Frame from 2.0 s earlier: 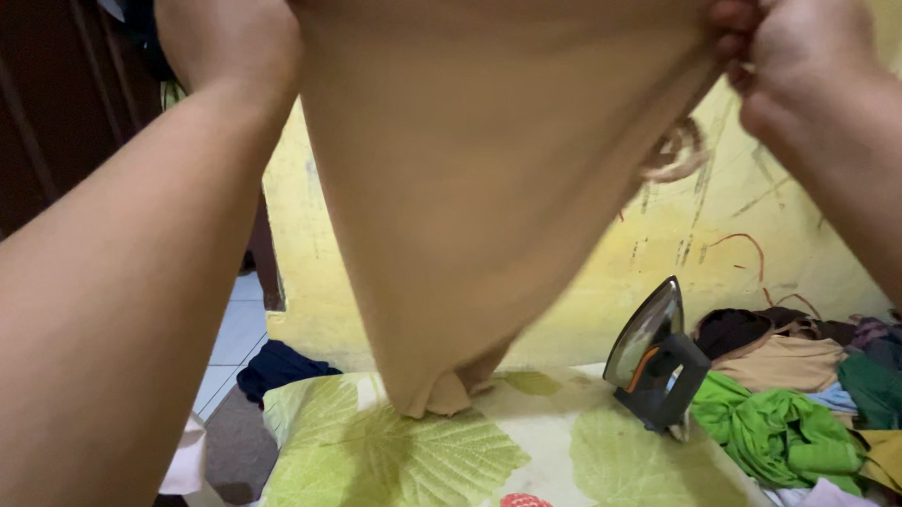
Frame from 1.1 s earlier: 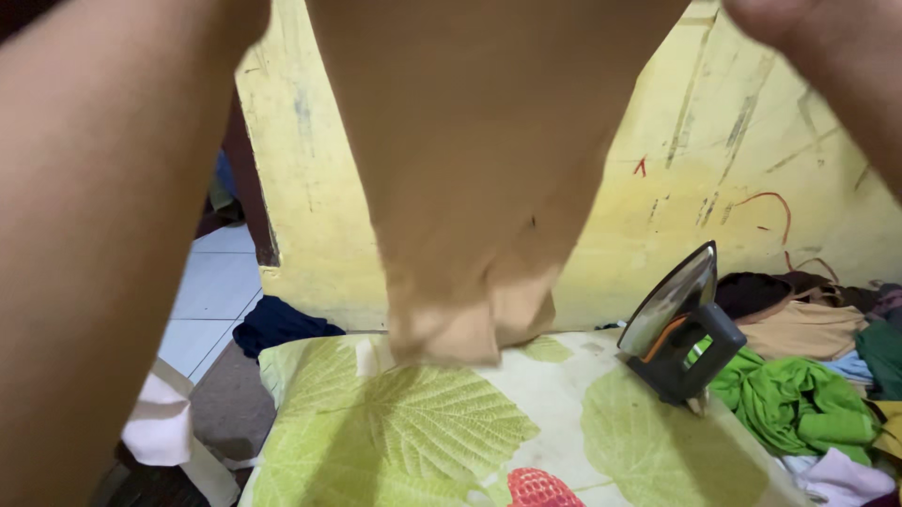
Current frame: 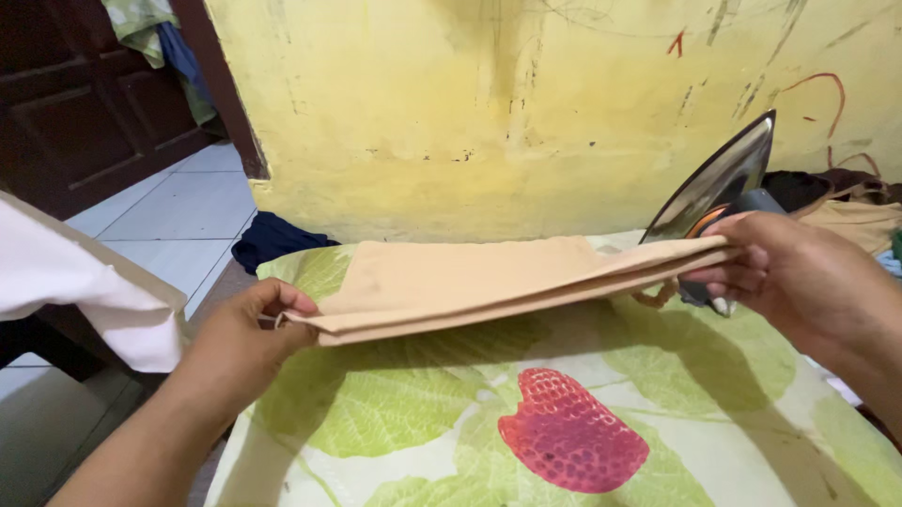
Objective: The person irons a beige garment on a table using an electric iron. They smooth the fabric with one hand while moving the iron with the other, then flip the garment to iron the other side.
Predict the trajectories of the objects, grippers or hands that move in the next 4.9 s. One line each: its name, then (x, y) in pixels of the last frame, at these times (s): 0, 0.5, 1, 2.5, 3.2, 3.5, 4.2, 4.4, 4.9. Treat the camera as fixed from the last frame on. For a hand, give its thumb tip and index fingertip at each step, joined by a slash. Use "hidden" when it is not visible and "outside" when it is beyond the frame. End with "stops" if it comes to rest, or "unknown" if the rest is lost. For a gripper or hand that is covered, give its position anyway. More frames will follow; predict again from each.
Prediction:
beige garment: (493, 282) (487, 286) (476, 175) (531, 344) (538, 361) stops
electric iron with gray handle: (719, 200) (719, 200) (719, 200) (719, 200) (719, 200) (708, 218) (711, 316) (669, 391) (739, 406)
left hand: (313, 334)/(308, 323) (266, 322)/(254, 312) (316, 91)/(314, 71) (368, 408)/(352, 425) (362, 415)/(344, 429) (419, 358)/(392, 322) (467, 385)/(457, 329) stops
right hand: (731, 224)/(705, 240) (730, 286)/(735, 292) (695, 33)/(677, 42) (769, 325)/(774, 340) (732, 391)/(760, 403) (726, 236)/(749, 241) (701, 284)/(714, 269) (637, 376)/(660, 351) (715, 405)/(740, 387)

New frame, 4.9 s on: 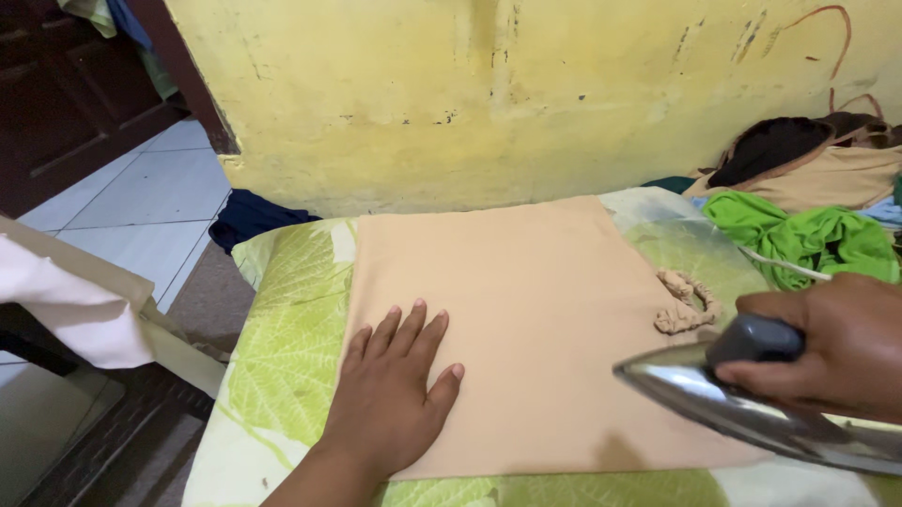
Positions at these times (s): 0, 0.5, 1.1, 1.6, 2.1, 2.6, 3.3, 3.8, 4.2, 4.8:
electric iron with gray handle: (768, 394) (761, 385) (535, 355) (537, 249) (567, 221) (489, 275) (380, 253) (389, 231) (362, 263) (347, 319)
left hand: (453, 371)/(439, 313) (441, 356)/(427, 310) (412, 328)/(364, 271) (455, 351)/(422, 297) (457, 352)/(423, 294) (415, 319)/(356, 280) (431, 336)/(370, 295) (412, 328)/(359, 309) (388, 334)/(336, 308) (349, 404)/(329, 395)
right hand: (725, 382)/(751, 361) (691, 337)/(723, 328) (487, 314)/(520, 288) (533, 221)/(573, 199) (573, 176)/(625, 166) (494, 240)/(533, 235) (373, 227)/(400, 188) (400, 187)/(446, 168) (375, 224)/(413, 199) (361, 271)/(393, 249)

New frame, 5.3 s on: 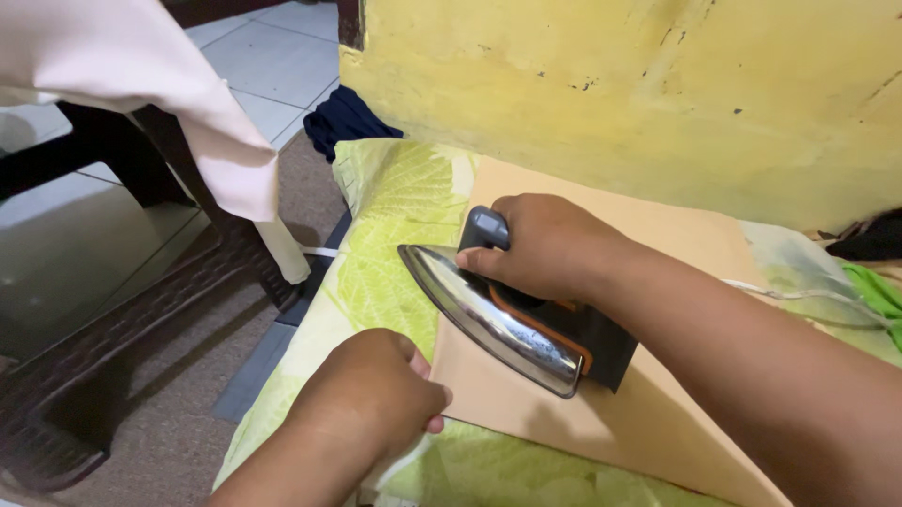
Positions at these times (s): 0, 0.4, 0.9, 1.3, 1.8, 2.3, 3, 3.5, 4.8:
electric iron with gray handle: (514, 313) (519, 330) (523, 382) (508, 410) (582, 423) (576, 420) (489, 361) (513, 266) (608, 227)
left hand: (440, 398)/(423, 395) (364, 325)/(338, 343) (319, 240)/(301, 229) (305, 226)/(298, 221) (353, 245)/(338, 196) (356, 262)/(338, 195) (358, 199)/(321, 146) (436, 286)/(380, 197) (457, 358)/(465, 319)
right hand: (461, 266)/(499, 244) (463, 284)/(500, 255) (462, 351)/(480, 321) (460, 401)/(470, 356) (542, 412)/(553, 376) (539, 409)/(555, 373) (456, 355)/(466, 298) (480, 246)/(501, 202) (568, 177)/(618, 170)

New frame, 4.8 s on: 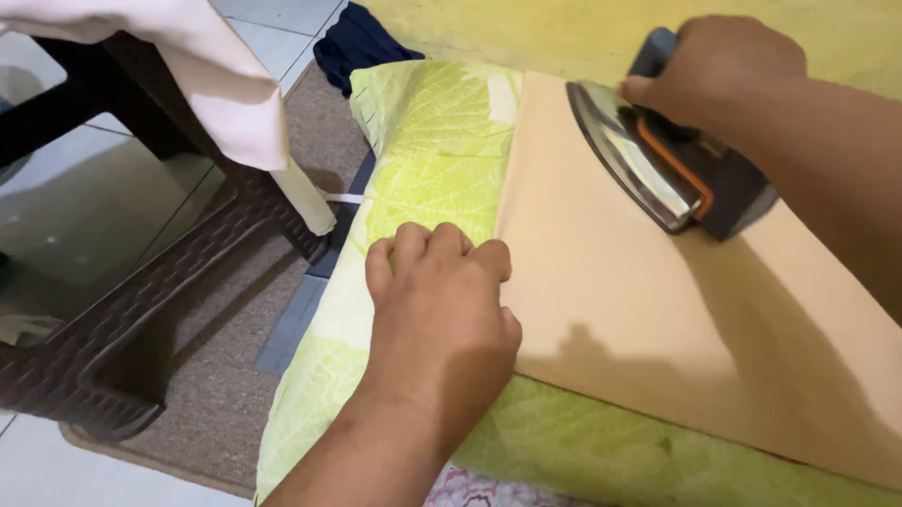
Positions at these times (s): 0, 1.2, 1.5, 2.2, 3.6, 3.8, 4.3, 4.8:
electric iron with gray handle: (669, 155) (753, 375) (720, 409) (801, 440) outside outside (752, 336) (726, 231)
left hand: (494, 316)/(503, 271) (478, 347)/(450, 295) (450, 274)/(420, 242) (583, 276)/(564, 216) (585, 329)/(563, 263) (583, 332)/(559, 267) (579, 292)/(556, 241) (554, 317)/(524, 238)
right hand: (622, 95)/(686, 81) (693, 349)/(720, 330) (651, 392)/(679, 358) (745, 416)/(771, 361) outside outside (703, 252)/(755, 232) (685, 180)/(737, 143)

